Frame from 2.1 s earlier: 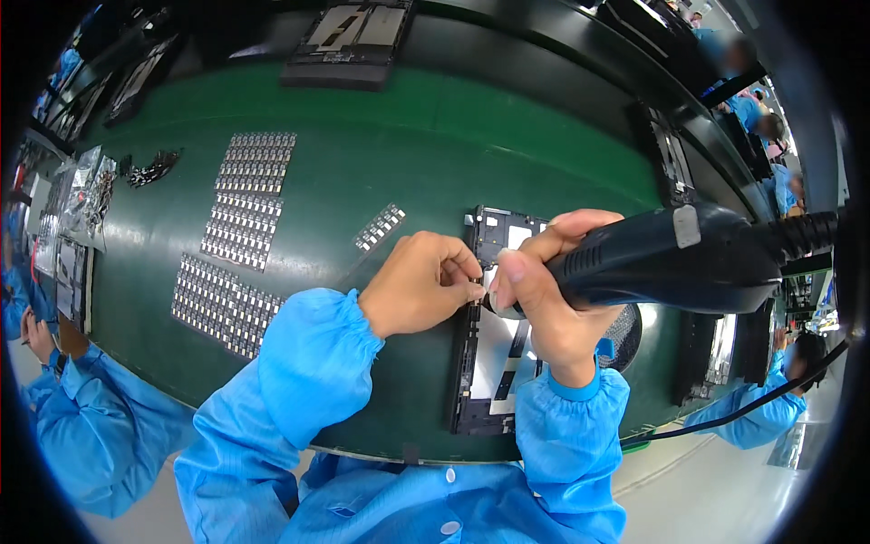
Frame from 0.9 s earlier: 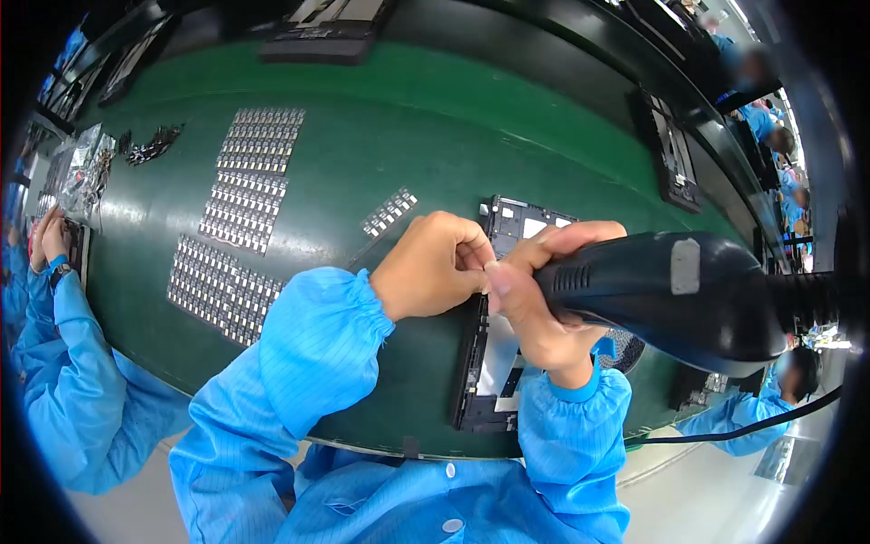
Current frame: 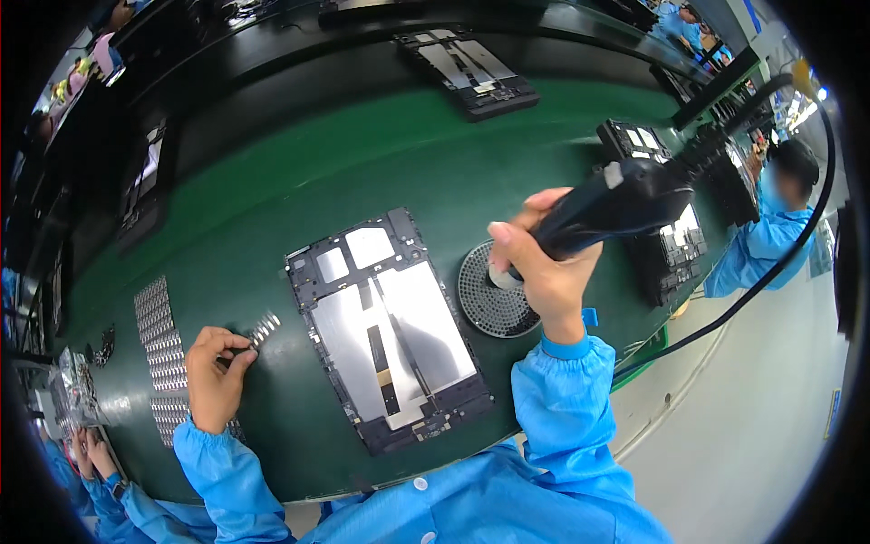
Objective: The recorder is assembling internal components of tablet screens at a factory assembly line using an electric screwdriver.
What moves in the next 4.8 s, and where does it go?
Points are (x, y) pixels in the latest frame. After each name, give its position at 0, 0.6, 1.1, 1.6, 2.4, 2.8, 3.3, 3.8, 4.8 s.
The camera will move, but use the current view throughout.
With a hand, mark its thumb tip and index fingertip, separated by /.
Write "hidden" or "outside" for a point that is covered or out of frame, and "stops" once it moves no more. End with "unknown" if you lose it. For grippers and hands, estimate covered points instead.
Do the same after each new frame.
black electric screwdriver: (598, 215) (581, 212) (439, 234) (304, 208) (335, 252) (446, 231) (497, 277) (484, 306) (579, 205)
tablet screen assembly: (387, 330) (387, 330) (387, 330) (387, 330) (387, 330) (339, 299) (219, 115) (221, 129) (221, 129)
tablet screen assembly: (469, 71) (469, 71) (469, 71) (469, 71) (469, 71) (469, 71) (469, 71) (377, 64) (412, 315)
strip of small circuit boards: (262, 330) (268, 346) (276, 344) (286, 347) (273, 339) stops
left hand: (246, 355)/(239, 342) (257, 365)/(242, 344) (263, 365)/(252, 351) (260, 363)/(254, 347) (351, 435)/(348, 426) (385, 407)/(385, 383) (319, 183)/(305, 158) (364, 128)/(382, 81) (442, 461)/(424, 404)
right hand: (498, 230)/(532, 199) (475, 239)/(507, 207) (300, 309)/(306, 248) (242, 304)/(241, 249) (260, 318)/(246, 293) (319, 293)/(343, 214) (412, 342)/(422, 273) (415, 363)/(423, 304) (484, 235)/(506, 206)

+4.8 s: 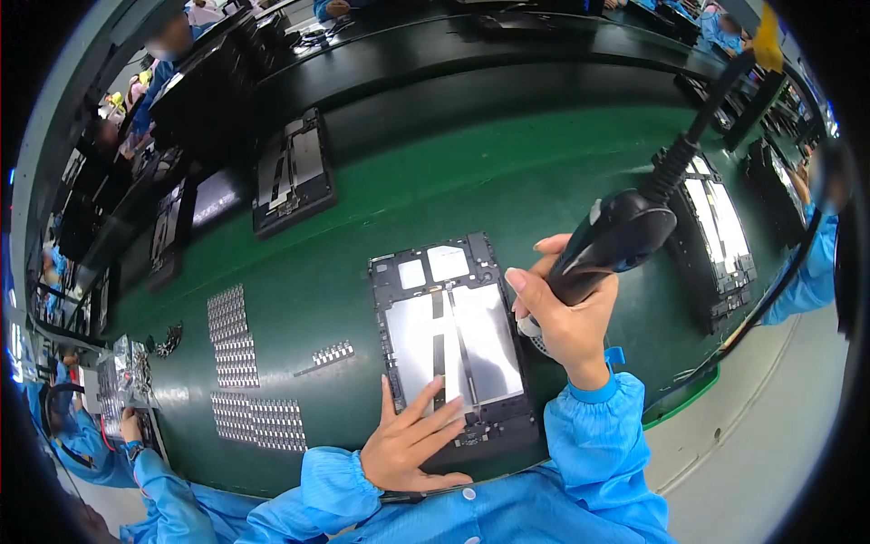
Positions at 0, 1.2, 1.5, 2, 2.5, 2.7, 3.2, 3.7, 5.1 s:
black electric screwdriver: (605, 248) (663, 232) (656, 243) (633, 234) (623, 236) (663, 267) (646, 291) (410, 271) (581, 270)
left hand: (467, 476)/(459, 423) (329, 376)/(319, 365) (331, 369)/(321, 365) (482, 458)/(472, 459) (399, 421)/(403, 415) (370, 370)/(367, 364) (389, 349)/(383, 341) stops
right hand: (515, 276)/(538, 249) (577, 257)/(606, 211) (568, 262)/(594, 235) (543, 255)/(566, 229) (535, 263)/(561, 232) (587, 268)/(619, 232) (564, 290)/(607, 238) (330, 340)/(330, 287) (491, 295)/(548, 191)

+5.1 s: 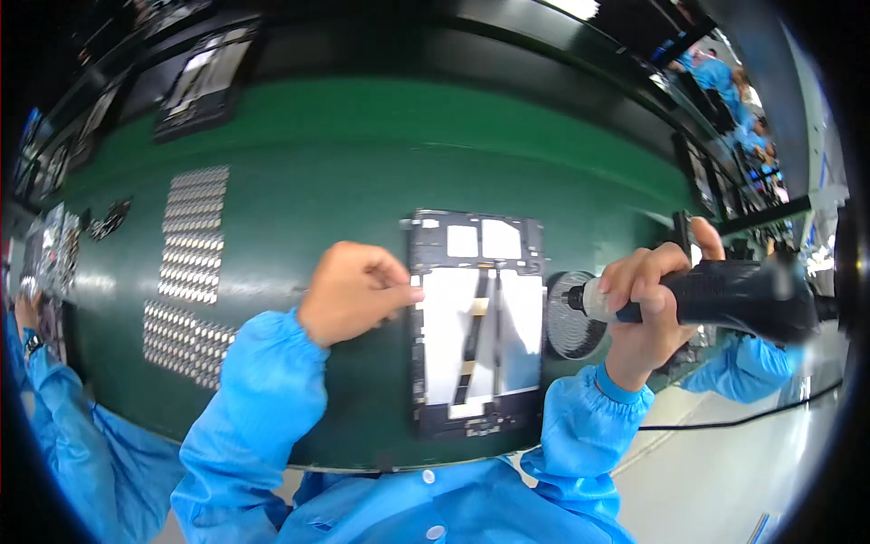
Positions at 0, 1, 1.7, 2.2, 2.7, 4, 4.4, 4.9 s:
black electric screwdriver: (720, 296) hidden (702, 288) (609, 208) (591, 208) (684, 272) (548, 264) (564, 329)
tablet screen assembly: (477, 322) (477, 322) (469, 324) (484, 315) (491, 313) (479, 237) (369, 62) (302, 56)
left hand: (421, 295)/(405, 294) (405, 296)/(389, 292) (446, 447)/(454, 415) (473, 437)/(492, 395) (474, 434)/(496, 394) (461, 359)/(479, 336) (409, 115)/(411, 91) (661, 340)/(694, 337)

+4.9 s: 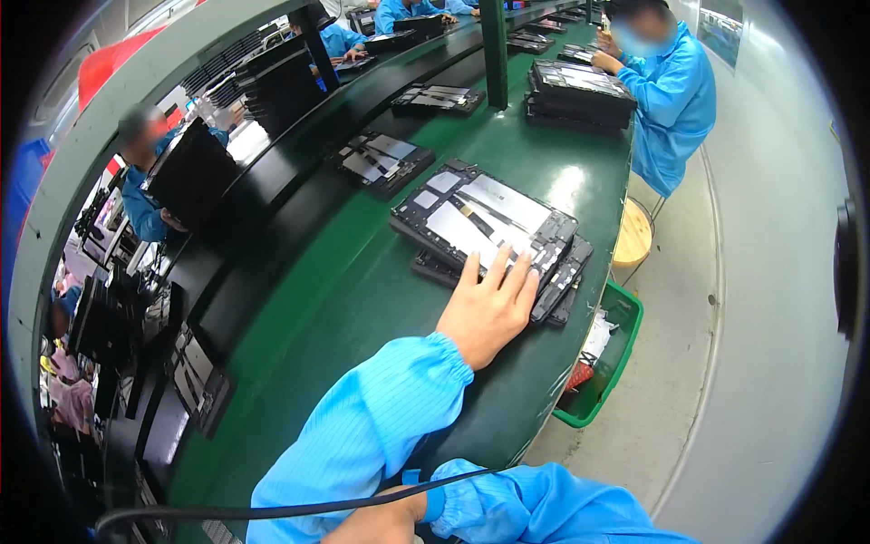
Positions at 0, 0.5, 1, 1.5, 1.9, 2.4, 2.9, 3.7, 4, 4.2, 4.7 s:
black electric screwdriver: (298, 497) (309, 541) (353, 391) (338, 364) (329, 370) (330, 394) (352, 397) (255, 477) (225, 489) (217, 482) (212, 475)
tablet screen assembly: (483, 228) (463, 185) (273, 447) (339, 485) (339, 479) stops
left hand: (511, 313)/(532, 269) (457, 228)/(489, 194) (278, 510)/(270, 504) outside/(379, 536) outside/(358, 534) (288, 538)/(276, 526) (298, 525)/(288, 520) (287, 511)/(287, 507) (291, 497)/(291, 491) stops
right hand: outside outside (360, 509)/(292, 438) (307, 414)/(311, 386) (304, 419)/(308, 394) (308, 425)/(304, 394) (333, 420)/(326, 379) (262, 495)/(250, 459) (244, 514)/(224, 485) (235, 513)/(217, 485) (229, 508)/(211, 482)

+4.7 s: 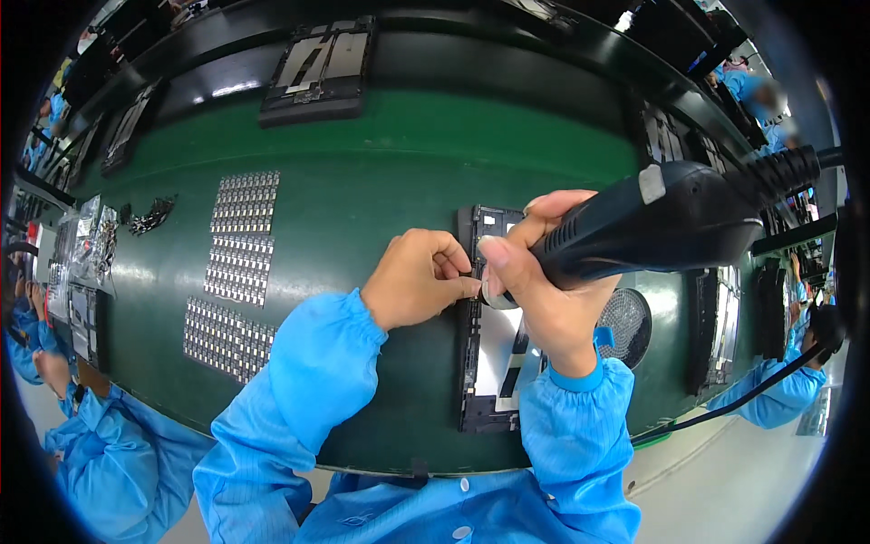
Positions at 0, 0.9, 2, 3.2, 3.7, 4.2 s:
black electric screwdriver: (632, 228) (591, 255) (600, 256) hidden hidden (679, 365)
strip of small circuit boards: hidden hidden hidden (412, 305) (397, 266) (332, 249)
left hand: (473, 287)/(461, 275) (492, 303)/(478, 281) (456, 290)/(443, 279) (366, 317)/(357, 313) (354, 291)/(350, 292) (307, 277)/(301, 274)
right hand: (487, 247)/(538, 199) (512, 259)/(547, 213) (498, 257)/(545, 210) unknown

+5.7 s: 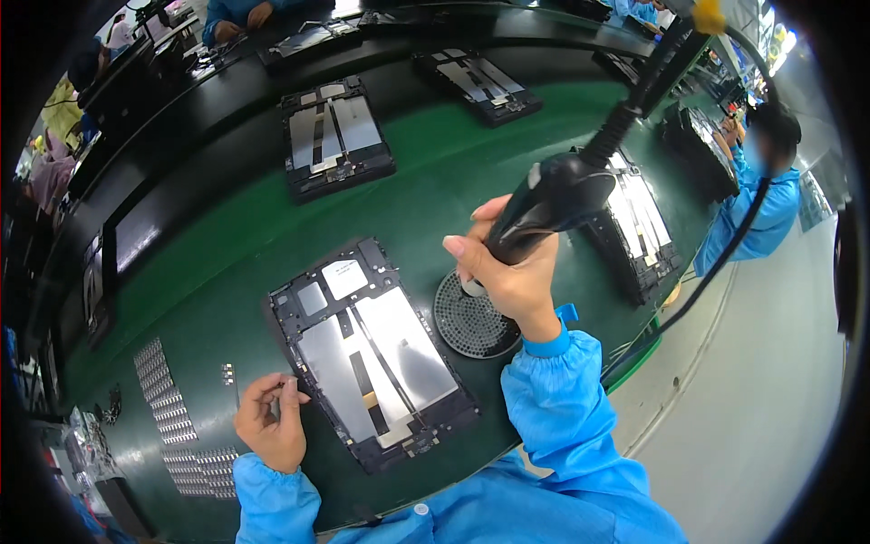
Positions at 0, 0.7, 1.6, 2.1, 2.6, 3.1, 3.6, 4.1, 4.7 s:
black electric screwdriver: (544, 207) (669, 218) (590, 177) (600, 177) (622, 174) (443, 167) (449, 190) (591, 176) (631, 307)
tablet screen assembly: (372, 354) (372, 354) (372, 354) (372, 354) (372, 354) (372, 354) (372, 354) (469, 307) (440, 301)
left hand: (290, 387)/(286, 379) (518, 319)/(509, 311) (362, 366)/(363, 355) (353, 380)/(348, 369) (411, 362)/(408, 350) (345, 365)/(347, 355) (364, 386)/(372, 366) (506, 413)/(504, 378) (475, 425)/(462, 376)
right hand: (452, 242)/(474, 218) (580, 232)/(607, 195) (515, 201)/(533, 185) (528, 200)/(544, 182) (508, 222)/(538, 169) (351, 263)/(364, 216) (351, 284)/(372, 234) (476, 271)/(488, 204) (617, 390)/(572, 370)

